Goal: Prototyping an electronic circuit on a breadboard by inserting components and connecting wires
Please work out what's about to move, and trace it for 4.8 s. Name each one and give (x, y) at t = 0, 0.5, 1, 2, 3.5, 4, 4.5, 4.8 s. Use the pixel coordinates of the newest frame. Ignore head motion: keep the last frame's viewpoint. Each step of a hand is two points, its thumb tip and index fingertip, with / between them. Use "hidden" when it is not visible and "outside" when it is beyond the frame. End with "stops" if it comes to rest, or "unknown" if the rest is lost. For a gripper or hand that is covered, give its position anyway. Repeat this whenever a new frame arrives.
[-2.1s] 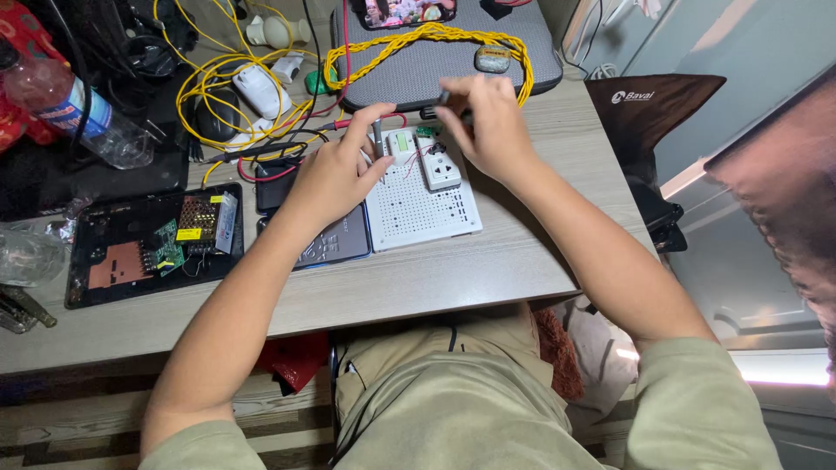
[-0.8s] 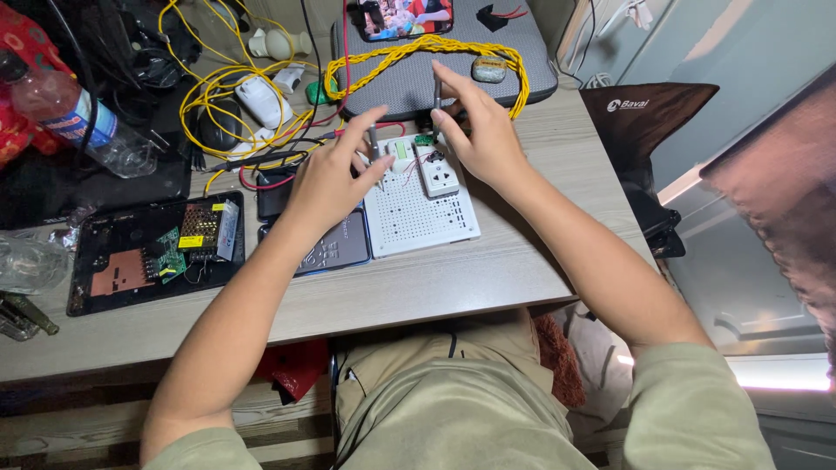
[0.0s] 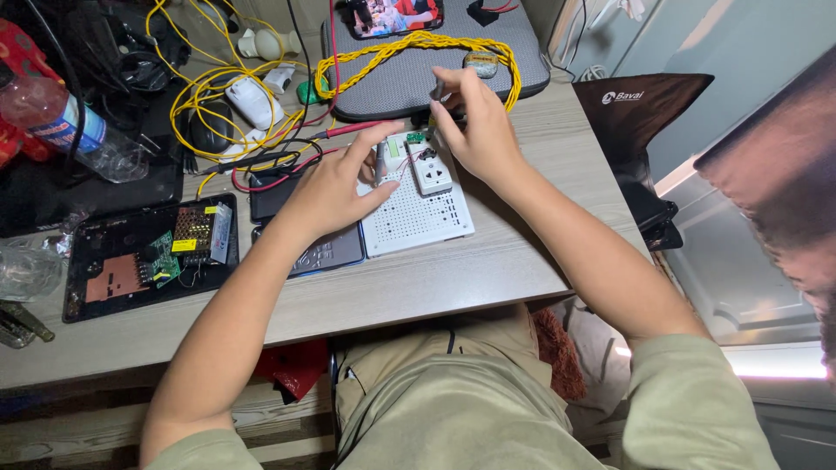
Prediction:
gray precision screwdriver: (380, 162) (378, 160) (378, 162) (370, 150) (377, 154) (384, 167) (379, 162) (364, 149)
left hand: (393, 191)/(397, 126) (393, 188)/(393, 122) (393, 189)/(394, 123) (379, 173)/(378, 111) (389, 179)/(388, 116) (398, 188)/(408, 137) (394, 183)/(397, 125) (377, 170)/(368, 108)
right hand: (434, 105)/(438, 75) (439, 101)/(441, 69) (435, 108)/(439, 86) (441, 100)/(449, 89) (432, 108)/(435, 93) (434, 112)/(431, 55) (432, 109)/(433, 74) (420, 120)/(418, 84)

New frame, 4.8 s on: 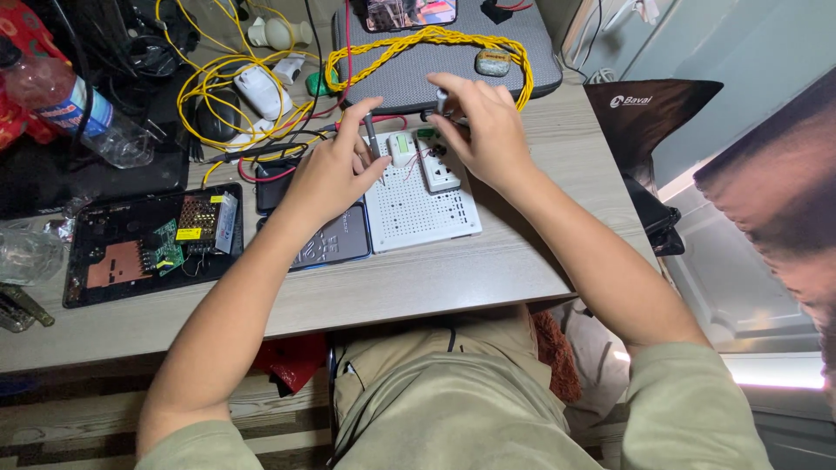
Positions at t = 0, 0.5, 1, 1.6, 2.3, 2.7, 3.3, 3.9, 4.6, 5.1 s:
gray precision screwdriver: (374, 145) (374, 144) (376, 144) (384, 151) (377, 148) (395, 164) (384, 150) (375, 147) stops
gray precision screwdriver: (440, 107) (447, 104) (437, 124) (435, 129) (436, 154) (434, 130) (440, 147) (434, 151) (424, 140) (428, 140)
left hand: (386, 166)/(379, 103) (386, 164)/(380, 103) (387, 165)/(382, 104) (392, 174)/(396, 116) (386, 165)/(385, 107) (407, 184)/(423, 137) (397, 169)/(396, 111) (386, 159)/(383, 105) (371, 138)/(368, 97) (377, 145)/(368, 113)
right hand: (431, 117)/(431, 81) (435, 114)/(443, 78) (426, 133)/(423, 96) (423, 140)/(427, 105) (422, 154)/(432, 152) (434, 122)/(434, 102) (428, 149)/(443, 151) (426, 155)/(435, 154) (421, 148)/(414, 128) (421, 145)/(419, 125)

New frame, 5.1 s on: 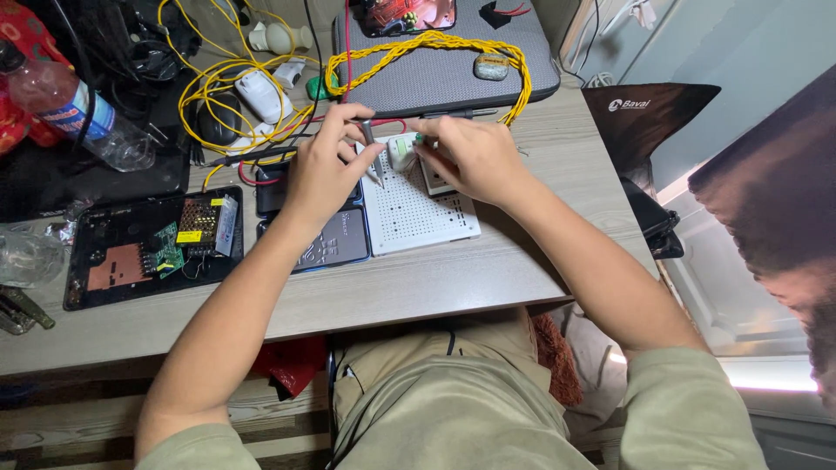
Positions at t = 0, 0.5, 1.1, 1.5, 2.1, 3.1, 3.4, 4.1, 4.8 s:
gray precision screwdriver: (374, 151) (373, 150) (383, 147) (394, 158) (380, 146) (393, 153) (380, 145) (399, 169) (392, 158)
gray precision screwdriver: (427, 142) (428, 146) (430, 135) (454, 135) (445, 145) (440, 139) (448, 141) stops
left hand: (376, 148)/(367, 116) (375, 147)/(370, 119) (388, 158)/(386, 111) (399, 167)/(411, 127) (385, 149)/(385, 116) (399, 168)/(406, 123) (384, 157)/(382, 111) (408, 177)/(415, 147) (401, 162)/(408, 139)
right hand: (420, 147)/(418, 128) (423, 151)/(428, 134) (429, 153)/(422, 110) (456, 148)/(454, 107) (449, 153)/(449, 129) (441, 150)/(429, 110) (446, 146)/(447, 130) (448, 151)/(441, 126) (447, 151)/(447, 137)

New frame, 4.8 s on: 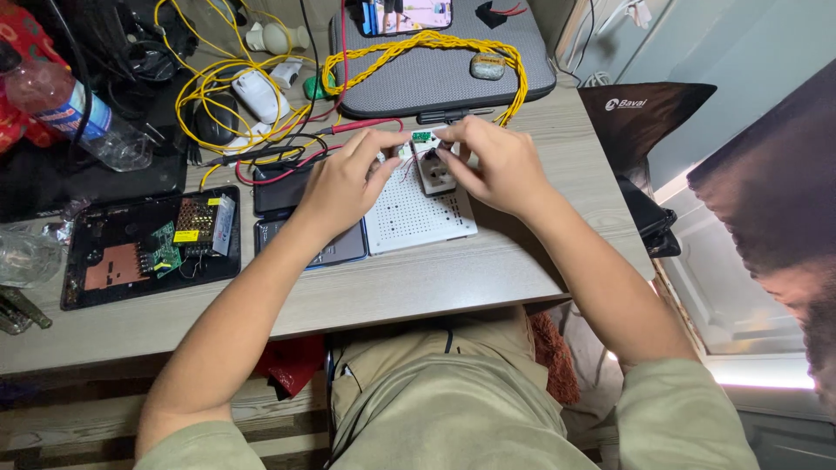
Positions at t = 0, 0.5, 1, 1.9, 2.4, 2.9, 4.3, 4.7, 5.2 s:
gray precision screwdriver: (388, 158) (386, 150) (382, 147) (373, 145) (372, 148) (385, 152) (381, 146) (399, 181) (367, 152)
gray precision screwdriver: (444, 145) (444, 139) (445, 137) (439, 151) (446, 136) (444, 155) (437, 165) (444, 138) (445, 135)
left hand: (397, 162)/(404, 139) (390, 165)/(393, 128) (386, 161)/(387, 122) (379, 151)/(372, 110) (380, 148)/(374, 118) (390, 158)/(394, 130) (385, 158)/(386, 118) (412, 187)/(429, 162) (375, 143)/(363, 120)
right hand: (443, 151)/(442, 137) (446, 148)/(445, 109) (445, 146)/(444, 123) (439, 158)/(438, 139) (443, 144)/(442, 112) (440, 163)/(432, 131) (434, 173)/(423, 138) (442, 148)/(444, 110) (444, 146)/(440, 106)

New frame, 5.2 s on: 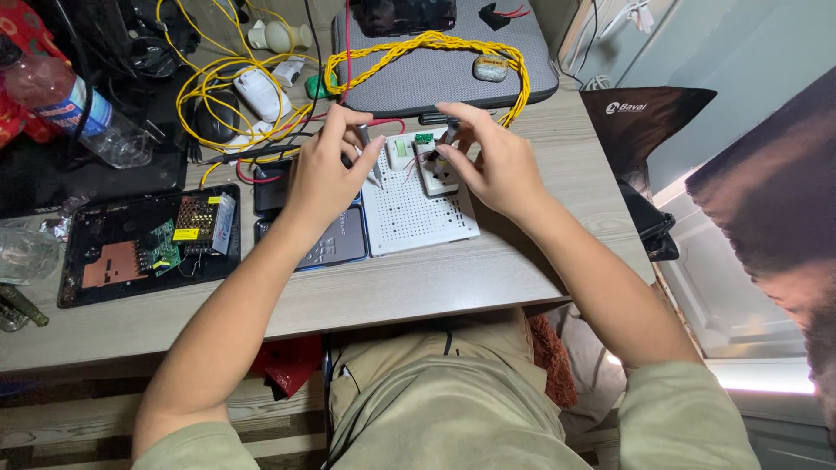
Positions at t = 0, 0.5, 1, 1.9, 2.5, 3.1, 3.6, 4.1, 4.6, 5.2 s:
gray precision screwdriver: (370, 151) (372, 147) (393, 158) (388, 151) (385, 147) stops
gray precision screwdriver: (448, 136) (443, 143) (452, 137) (467, 122) (460, 128) (449, 136) (432, 154) (441, 140) (466, 124) (453, 137)
left hand: (378, 143)/(366, 119) (376, 149)/(370, 117) (398, 173)/(407, 132) (394, 168)/(398, 121) (390, 165)/(390, 115) (391, 168)/(392, 120) (384, 165)/(386, 116) (385, 161)/(383, 115) (386, 154)/(378, 127) (390, 158)/(389, 130)
right hand: (447, 147)/(444, 107) (440, 153)/(437, 114) (448, 148)/(448, 106) (464, 123)/(481, 93) (456, 131)/(471, 106) (451, 140)/(457, 105) (434, 164)/(428, 134) (442, 153)/(444, 120) (460, 131)/(474, 99) (448, 145)/(449, 112)

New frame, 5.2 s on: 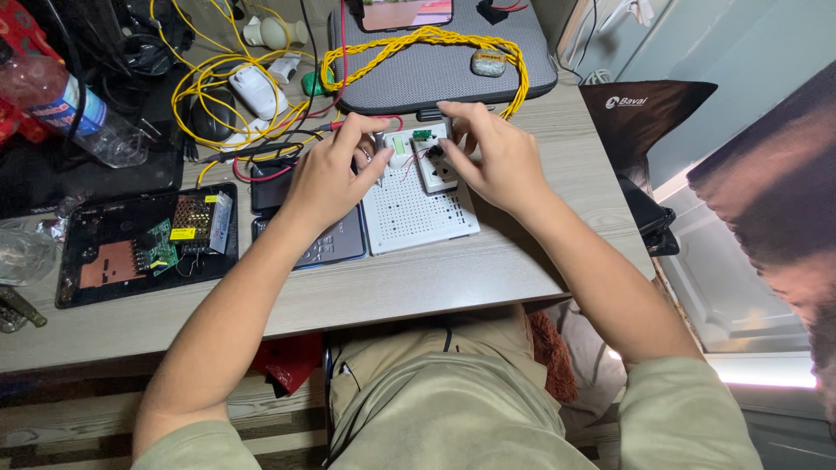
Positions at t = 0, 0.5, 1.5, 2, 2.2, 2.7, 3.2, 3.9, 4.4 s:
gray precision screwdriver: (451, 133) (467, 112) (453, 129) (448, 134) (441, 141) (446, 138) (439, 142) (446, 136) (438, 149)
right hand: (446, 141)/(447, 108) (464, 121)/(477, 85) (453, 134)/(463, 100) (448, 141)/(461, 108) (441, 147)/(452, 115) (445, 144)/(460, 113) (439, 151)/(444, 125) (444, 143)/(452, 111) (437, 160)/(438, 132)

